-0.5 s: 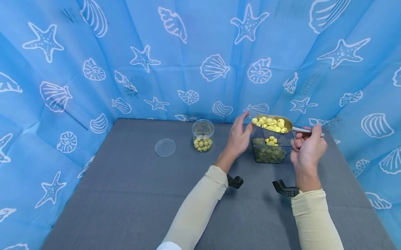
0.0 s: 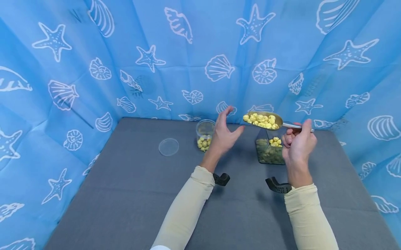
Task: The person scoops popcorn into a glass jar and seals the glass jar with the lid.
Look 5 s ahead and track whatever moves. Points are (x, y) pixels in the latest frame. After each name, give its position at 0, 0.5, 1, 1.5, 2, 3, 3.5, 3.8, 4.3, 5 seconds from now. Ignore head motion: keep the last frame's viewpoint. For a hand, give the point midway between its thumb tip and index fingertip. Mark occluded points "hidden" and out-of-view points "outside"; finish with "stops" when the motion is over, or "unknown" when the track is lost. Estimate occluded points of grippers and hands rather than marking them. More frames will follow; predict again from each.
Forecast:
metal scoop: (273, 122) (256, 120) (242, 121) (233, 124) (231, 127) (230, 126) (227, 125) (226, 125) (226, 124) (231, 123)
left hand: (241, 115) (229, 115) (219, 120) (217, 124) stops
right hand: (305, 122) (286, 119) (271, 118) (261, 120) (257, 123) (256, 120) (255, 118) (252, 117) (252, 117) (260, 117)

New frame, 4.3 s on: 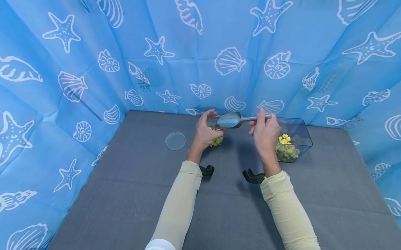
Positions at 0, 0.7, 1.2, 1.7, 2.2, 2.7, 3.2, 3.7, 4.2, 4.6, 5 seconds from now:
metal scoop: (235, 120) (241, 119) (254, 114) (275, 113) (300, 113) (309, 125) (297, 129) (290, 130) (286, 131) (285, 131) (282, 133)
left hand: (224, 120) (225, 120) (226, 119) (239, 115) (266, 121) (283, 128) (287, 131) (290, 131) (289, 130) unknown
right hand: (263, 113) (271, 113) (287, 109) (310, 106) (338, 102) (344, 110) (323, 116) (315, 118) (309, 119) (308, 119) (303, 120)

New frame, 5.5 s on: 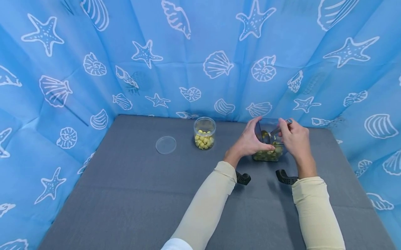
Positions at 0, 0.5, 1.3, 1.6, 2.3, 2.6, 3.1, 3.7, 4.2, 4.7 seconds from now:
metal scoop: (269, 135) (271, 134) (274, 129) (271, 132) (273, 137) (277, 136) (278, 130) (280, 130) (281, 130) (287, 130)
right hand: (284, 124) (288, 121) (294, 118) (287, 119) (290, 122) (301, 123) (306, 125) (309, 127) (310, 127) (318, 129)

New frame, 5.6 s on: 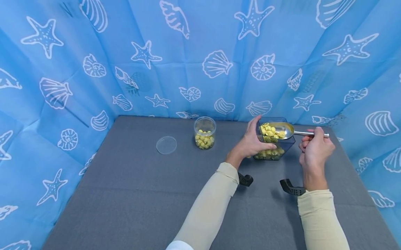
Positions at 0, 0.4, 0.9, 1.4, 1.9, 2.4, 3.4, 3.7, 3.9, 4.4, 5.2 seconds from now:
metal scoop: (285, 131) (286, 130) (288, 128) (293, 126) (290, 123) (284, 118) (250, 113) (242, 113) (237, 115) (232, 118) (227, 121)
left hand: (272, 129) (272, 129) (272, 128) (272, 129) (271, 129) (266, 124) (227, 110) (218, 113) (216, 116) (214, 119) (214, 121)
right hand: (314, 129) (318, 131) (318, 131) (322, 130) (318, 126) (314, 121) (278, 112) (270, 112) (264, 113) (257, 114) (254, 115)

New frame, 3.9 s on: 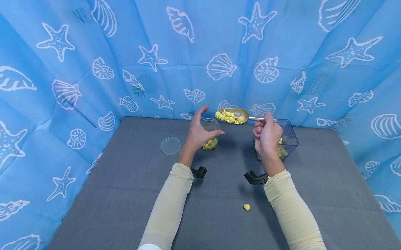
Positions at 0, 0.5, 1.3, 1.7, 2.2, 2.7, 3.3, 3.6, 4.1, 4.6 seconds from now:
metal scoop: (241, 117) (235, 120) (230, 123) (230, 123) (230, 123) (235, 122) (264, 117) (278, 117) (291, 119) (290, 125)
left hand: (219, 118) (217, 121) (217, 123) (217, 122) (217, 123) (218, 123) (224, 120) (232, 119) (257, 122) (277, 127)
right hand: (267, 114) (260, 116) (257, 116) (256, 116) (256, 116) (264, 116) (298, 115) (314, 115) (329, 114) (320, 114)

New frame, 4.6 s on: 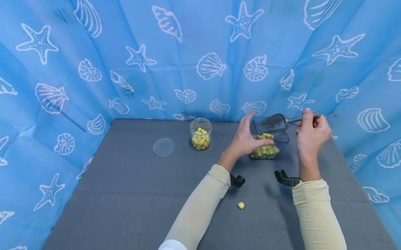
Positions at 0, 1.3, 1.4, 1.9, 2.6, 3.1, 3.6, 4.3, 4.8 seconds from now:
metal scoop: (279, 123) (272, 132) (272, 132) (272, 135) (270, 136) (269, 136) (270, 134) (275, 128) (279, 128)
right hand: (308, 111) (286, 118) (286, 119) (288, 118) (288, 120) (288, 122) (297, 123) (304, 127) (310, 128)

